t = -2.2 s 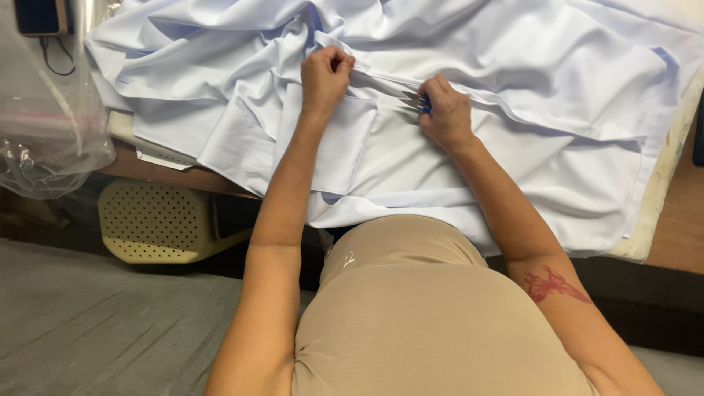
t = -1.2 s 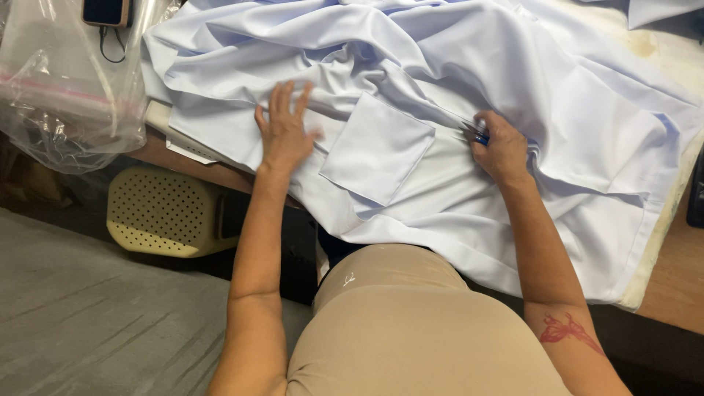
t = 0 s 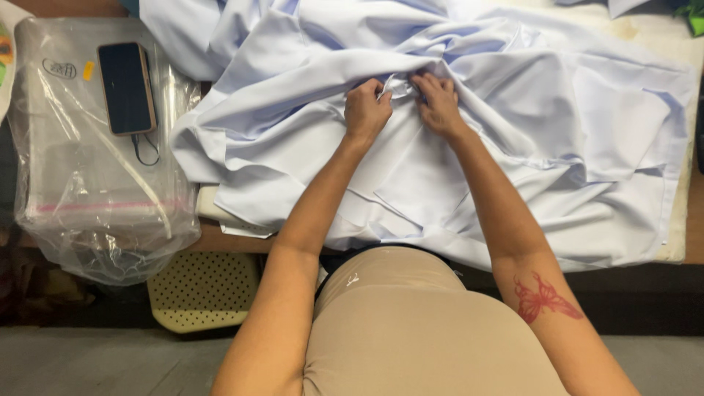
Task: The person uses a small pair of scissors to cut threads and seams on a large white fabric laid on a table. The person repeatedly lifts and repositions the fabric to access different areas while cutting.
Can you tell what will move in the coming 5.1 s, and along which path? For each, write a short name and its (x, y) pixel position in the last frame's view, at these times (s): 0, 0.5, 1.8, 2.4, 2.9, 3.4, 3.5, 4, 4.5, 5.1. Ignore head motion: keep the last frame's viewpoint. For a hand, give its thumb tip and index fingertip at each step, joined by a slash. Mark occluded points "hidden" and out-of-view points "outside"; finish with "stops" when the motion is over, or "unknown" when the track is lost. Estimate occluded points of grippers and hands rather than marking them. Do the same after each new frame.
large white fabric garment: (462, 121) (464, 111) (393, 97) (422, 98) (420, 106) (419, 102) (413, 101) (397, 98) (428, 97) (431, 114)
small blue-handled scissors: (420, 95) (418, 100) (633, 164) (609, 145) (613, 156) outside outside (545, 149) (564, 178) (629, 147)
left hand: (390, 96)/(383, 92) (366, 116)/(367, 116) (348, 133)/(319, 90) (544, 147)/(553, 140) (541, 148)/(540, 145) (525, 138)/(527, 137) (513, 143)/(522, 137) (508, 147)/(512, 137) (515, 167)/(522, 154) (524, 183)/(534, 153)
right hand: (420, 102)/(414, 82) (419, 103)/(409, 92) (624, 156)/(630, 160) (613, 138)/(617, 139) (607, 154)/(619, 154) outside outside (539, 148)/(548, 155) (555, 172)/(564, 179) (612, 146)/(631, 145)

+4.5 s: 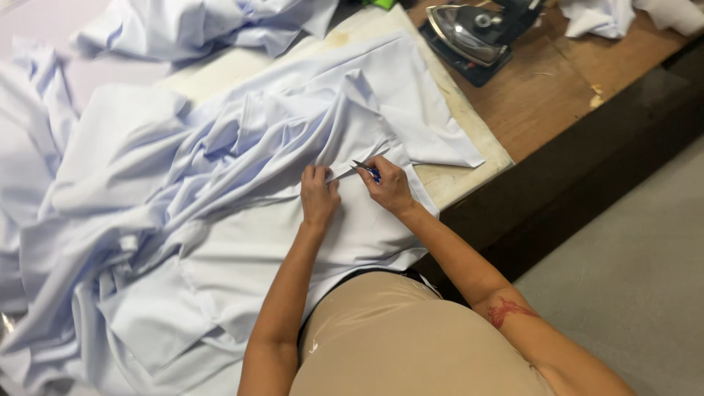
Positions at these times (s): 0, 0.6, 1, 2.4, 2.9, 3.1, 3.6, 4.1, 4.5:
large white fabric garment: (215, 209) (234, 213) (233, 225) (243, 222) (241, 227) (241, 226) (238, 235) stops
small blue-handled scissors: (370, 171) (395, 106) (393, 106) (390, 126) (394, 124) (410, 106) (408, 103) (390, 130) (390, 127)
left hand: (338, 186)/(332, 173) (357, 189)/(342, 162) (373, 145)/(367, 133) (380, 129)/(380, 130) (377, 130)/(376, 129) (374, 129)/(373, 128) (374, 133)/(373, 135) stops
right hand: (359, 172)/(371, 170) (384, 116)/(395, 103) (385, 112)/(387, 117) (392, 135)/(405, 131) (394, 126)/(406, 126) (394, 111)/(401, 103) (395, 114)/(399, 103) (392, 135)/(400, 130) (392, 130)/(402, 129)

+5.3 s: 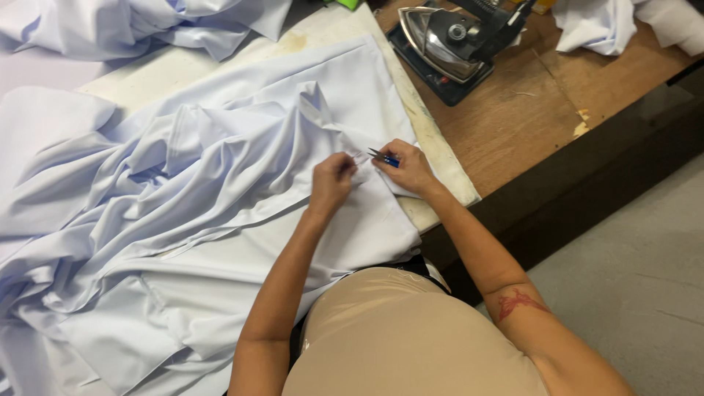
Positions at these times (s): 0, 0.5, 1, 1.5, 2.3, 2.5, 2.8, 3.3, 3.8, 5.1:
large white fabric garment: (192, 225) (181, 229) (254, 212) (277, 182) (272, 197) (275, 195) (279, 171) (319, 171) (300, 175) (269, 180)
small blue-handled scissors: (386, 158) (375, 136) (456, 117) (440, 108) (419, 96) (438, 107) (465, 123) (432, 140) hidden (283, 176)
left hand: (350, 167)/(352, 166) (323, 299)/(324, 298) (163, 323)/(128, 306) (177, 365)/(171, 348) (149, 323)/(134, 312) (171, 259)/(154, 258) (179, 231)/(176, 234) (194, 218)/(165, 188) (147, 247)/(146, 229) (205, 235)/(213, 237)
right hand: (375, 164)/(382, 159) (363, 142)/(372, 147) (448, 126)/(448, 126) (442, 114)/(448, 106) (402, 122)/(404, 108) (393, 135)/(396, 124) (450, 128)/(464, 120) (434, 148)/(429, 122) (424, 128)/(417, 114) (270, 176)/(264, 187)

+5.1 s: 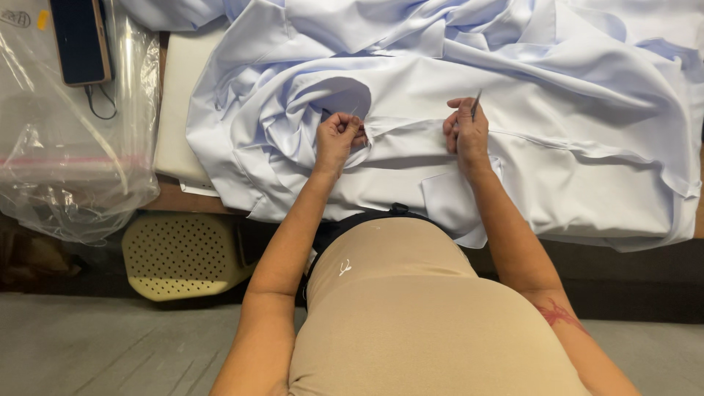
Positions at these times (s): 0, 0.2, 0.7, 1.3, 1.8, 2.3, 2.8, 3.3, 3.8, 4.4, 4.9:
large white fabric garment: (451, 105) (447, 104) (448, 103) (446, 102) (436, 107) (438, 106) (439, 105) (439, 108) (442, 109) stops
small blue-handled scissors: (474, 109) (410, 150) (384, 144) (422, 135) (397, 151) (380, 161) (382, 164) (428, 115) (459, 109) (391, 154) (393, 149)
left hand: (357, 114)/(359, 121) (358, 115)/(361, 122) (360, 118)/(364, 126) (187, 140)/(181, 120) (363, 140)/(358, 142) (355, 138)/(355, 141) (336, 135)/(336, 139) (366, 142)/(361, 107) (377, 129)/(379, 124) (369, 131)/(369, 130) (370, 135)/(370, 135)
right hand: (464, 101)/(444, 108) (414, 124)/(400, 150) (383, 126)/(379, 148) (421, 114)/(409, 137) (397, 132)/(384, 153) (378, 146)/(371, 163) (380, 151)/(377, 168) (420, 116)/(432, 105) (448, 111)/(462, 105) (392, 138)/(383, 153) (392, 135)/(386, 148)

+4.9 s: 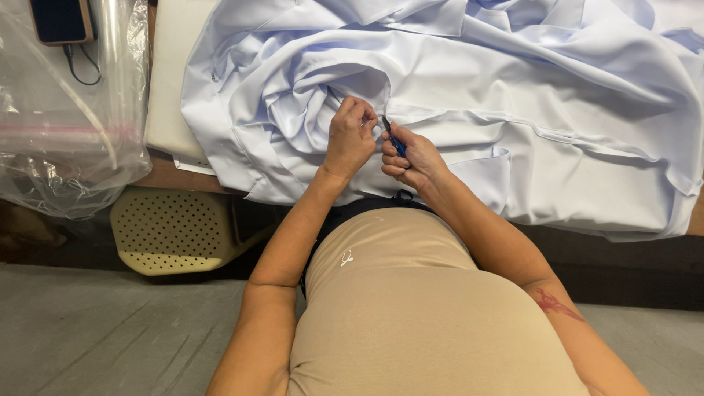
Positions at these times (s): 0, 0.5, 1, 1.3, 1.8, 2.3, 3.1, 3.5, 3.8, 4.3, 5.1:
small blue-handled scissors: (394, 137) (430, 122) (405, 127) (420, 114) (446, 112) (442, 113) (436, 114) (445, 97) (559, 113) (392, 119) (427, 104)
left hand: (371, 123)/(370, 123) (312, 108)/(299, 75) (374, 128)/(377, 110) (375, 130)/(378, 110) (378, 123)/(378, 110) (372, 122)/(377, 117) (312, 79)/(316, 85) (371, 113)/(369, 116) (358, 105)/(359, 113) (366, 110)/(363, 110) (172, 81)/(180, 88)
right hand: (394, 123)/(387, 136) (436, 103)/(421, 114) (390, 132)/(393, 120) (398, 121)/(401, 122) (424, 115)/(427, 118) outside/(646, 190) (415, 113)/(423, 118) (425, 106)/(425, 108) (572, 109)/(528, 133) (384, 127)/(403, 129) (403, 103)/(423, 109)

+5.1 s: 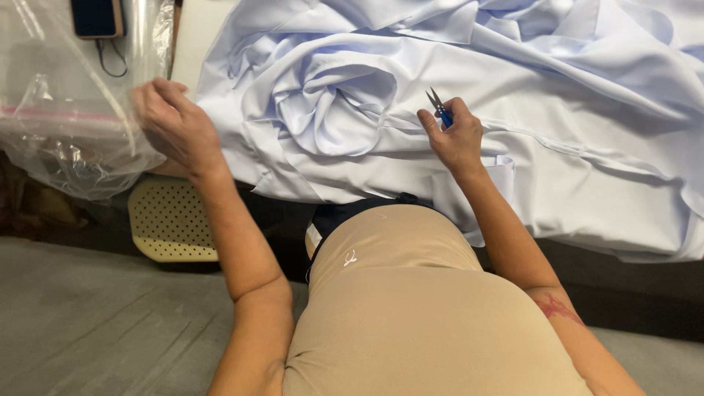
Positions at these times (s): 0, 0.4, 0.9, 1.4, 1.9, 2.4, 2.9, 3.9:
large white fabric garment: (468, 97) (462, 99) (469, 103) (461, 98) (450, 103) (470, 115) (481, 109) (479, 104)
small blue-handled scissors: (442, 112) (407, 89) (475, 84) (389, 122) (403, 178) (413, 106) (426, 13) (425, 101)
left hand: (198, 73)/(205, 80) (324, 117)/(311, 91) (268, 113)/(265, 91) (242, 123)/(211, 106) (246, 159)/(206, 121) (306, 82)/(293, 69) (261, 49)/(234, 29) (297, 93)/(301, 78)
right hand: (418, 110)/(438, 117) (404, 85)/(408, 79) (476, 84)/(481, 75) (405, 126)/(385, 108) (423, 176)/(400, 171) (382, 119)/(372, 111) (414, 19)/outside (422, 103)/(418, 88)

